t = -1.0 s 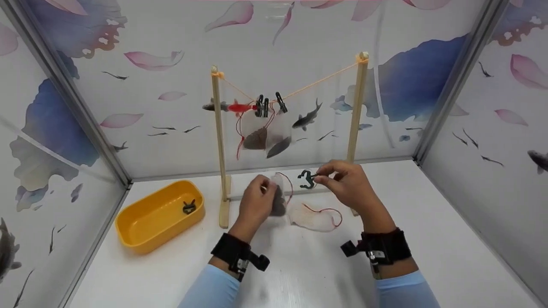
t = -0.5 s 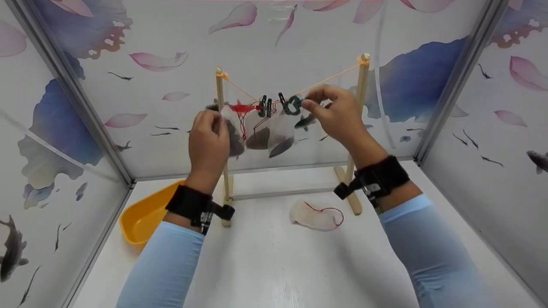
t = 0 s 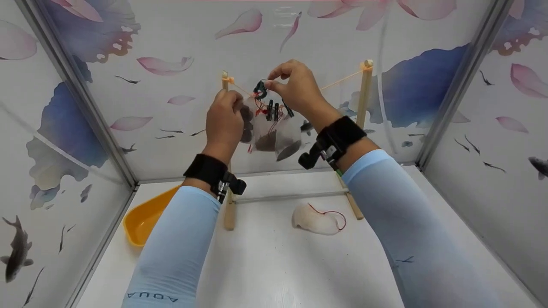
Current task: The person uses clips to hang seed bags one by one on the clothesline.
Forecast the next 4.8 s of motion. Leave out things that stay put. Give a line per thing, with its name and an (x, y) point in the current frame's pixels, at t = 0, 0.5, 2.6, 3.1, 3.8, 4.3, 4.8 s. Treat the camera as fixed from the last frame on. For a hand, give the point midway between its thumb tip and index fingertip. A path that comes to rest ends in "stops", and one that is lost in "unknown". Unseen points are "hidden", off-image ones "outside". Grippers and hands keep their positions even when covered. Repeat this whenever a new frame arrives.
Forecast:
mesh bag of dark seeds: (246, 123) (250, 128) (249, 139) stops
dark green clip: (260, 90) (259, 99) (261, 109) stops
dark green clip: (197, 208) (197, 208) (197, 208) (197, 207) (197, 206) (249, 188) (303, 200)
right hand: (272, 85) (264, 93) (354, 199) (353, 200) (351, 198) (336, 188) (312, 196)

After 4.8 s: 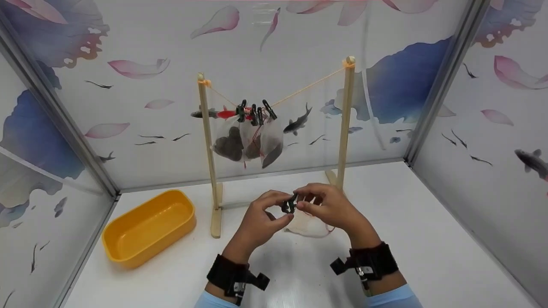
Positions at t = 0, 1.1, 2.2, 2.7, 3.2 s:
dark green clip: (289, 204) (309, 188) (294, 157) (250, 94) (231, 95)
white seed bag with red string: (307, 224) (307, 231) (230, 179) (215, 134) (222, 126)
left hand: (298, 206) (310, 247) (229, 163) (217, 107) (226, 101)
right hand: (298, 199) (320, 184) (307, 152) (261, 86) (238, 86)

